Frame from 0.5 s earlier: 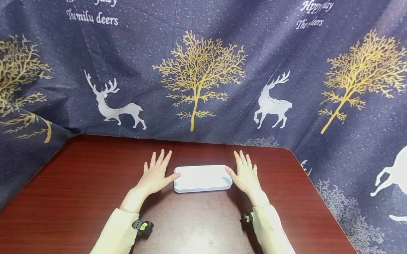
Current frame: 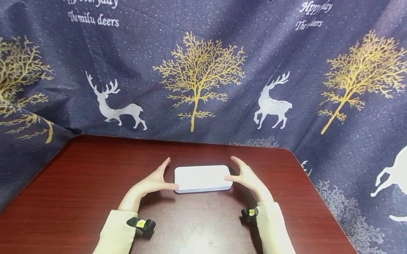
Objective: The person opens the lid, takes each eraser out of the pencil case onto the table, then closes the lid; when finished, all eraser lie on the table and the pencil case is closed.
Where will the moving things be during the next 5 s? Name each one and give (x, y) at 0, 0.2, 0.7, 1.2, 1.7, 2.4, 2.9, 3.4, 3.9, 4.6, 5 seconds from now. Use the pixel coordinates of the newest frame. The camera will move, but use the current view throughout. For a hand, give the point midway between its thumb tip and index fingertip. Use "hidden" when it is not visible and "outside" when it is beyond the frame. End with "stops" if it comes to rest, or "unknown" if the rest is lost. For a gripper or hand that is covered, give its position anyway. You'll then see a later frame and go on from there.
pale blue hinged pencil case: (203, 179) (203, 179) (203, 179) (203, 179) (201, 179) (196, 179) stops
left hand: (172, 172) (172, 175) (175, 178) (175, 178) (175, 179) (170, 178) stops
right hand: (228, 167) (228, 171) (225, 176) (225, 177) (223, 178) (218, 179) stops

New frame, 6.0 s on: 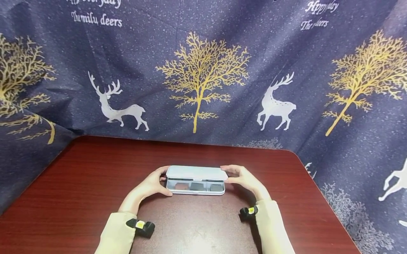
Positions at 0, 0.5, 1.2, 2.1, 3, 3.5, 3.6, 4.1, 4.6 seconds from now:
right hand: (222, 176) (223, 167) (222, 160) (221, 162) (209, 160) (184, 166) (181, 168) (175, 174) (174, 175)

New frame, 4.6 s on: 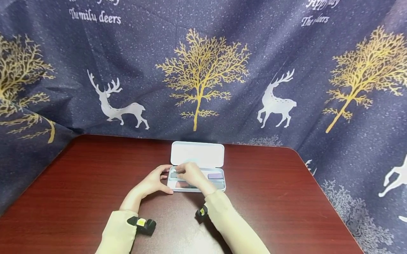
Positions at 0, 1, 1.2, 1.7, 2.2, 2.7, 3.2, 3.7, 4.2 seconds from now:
gray-green eraser: (175, 175) (175, 175) (175, 175) (175, 175) (178, 170) (191, 166) (210, 165) (223, 166) (229, 172)
right hand: (174, 173) (174, 174) (174, 175) (174, 175) (177, 170) (190, 166) (210, 164) (223, 165) (229, 171)

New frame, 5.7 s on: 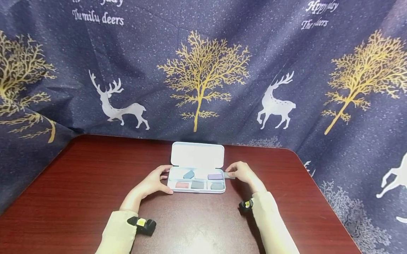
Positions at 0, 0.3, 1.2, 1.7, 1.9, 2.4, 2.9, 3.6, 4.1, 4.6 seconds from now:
right hand: (227, 174) (227, 174) (205, 166) (189, 172) (187, 174) stops

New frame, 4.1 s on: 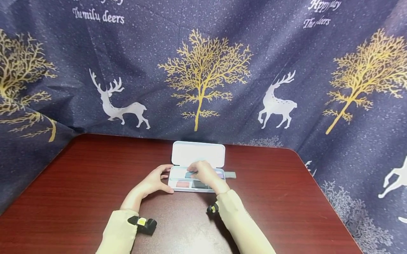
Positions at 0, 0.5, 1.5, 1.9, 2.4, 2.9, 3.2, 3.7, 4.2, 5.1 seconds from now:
teal blue eraser: (189, 175) (189, 175) (196, 171) (209, 170) (228, 170) (239, 174) stops
right hand: (188, 175) (188, 175) (196, 171) (208, 169) (228, 169) (239, 174) (240, 176) (239, 175) (239, 175) (234, 169)

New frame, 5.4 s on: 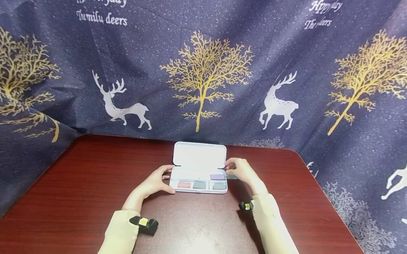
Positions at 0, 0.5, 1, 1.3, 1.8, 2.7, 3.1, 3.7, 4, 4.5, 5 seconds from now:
white eraser: (203, 176) (203, 176) (203, 176) (202, 176) (202, 176) (202, 177) (202, 177) (205, 175) (214, 172) (241, 171) (254, 175)
right hand: (226, 169) (211, 173) (203, 177) (203, 179) (203, 179) (202, 178) (203, 178) (204, 176) (213, 173) (239, 171) (252, 175)

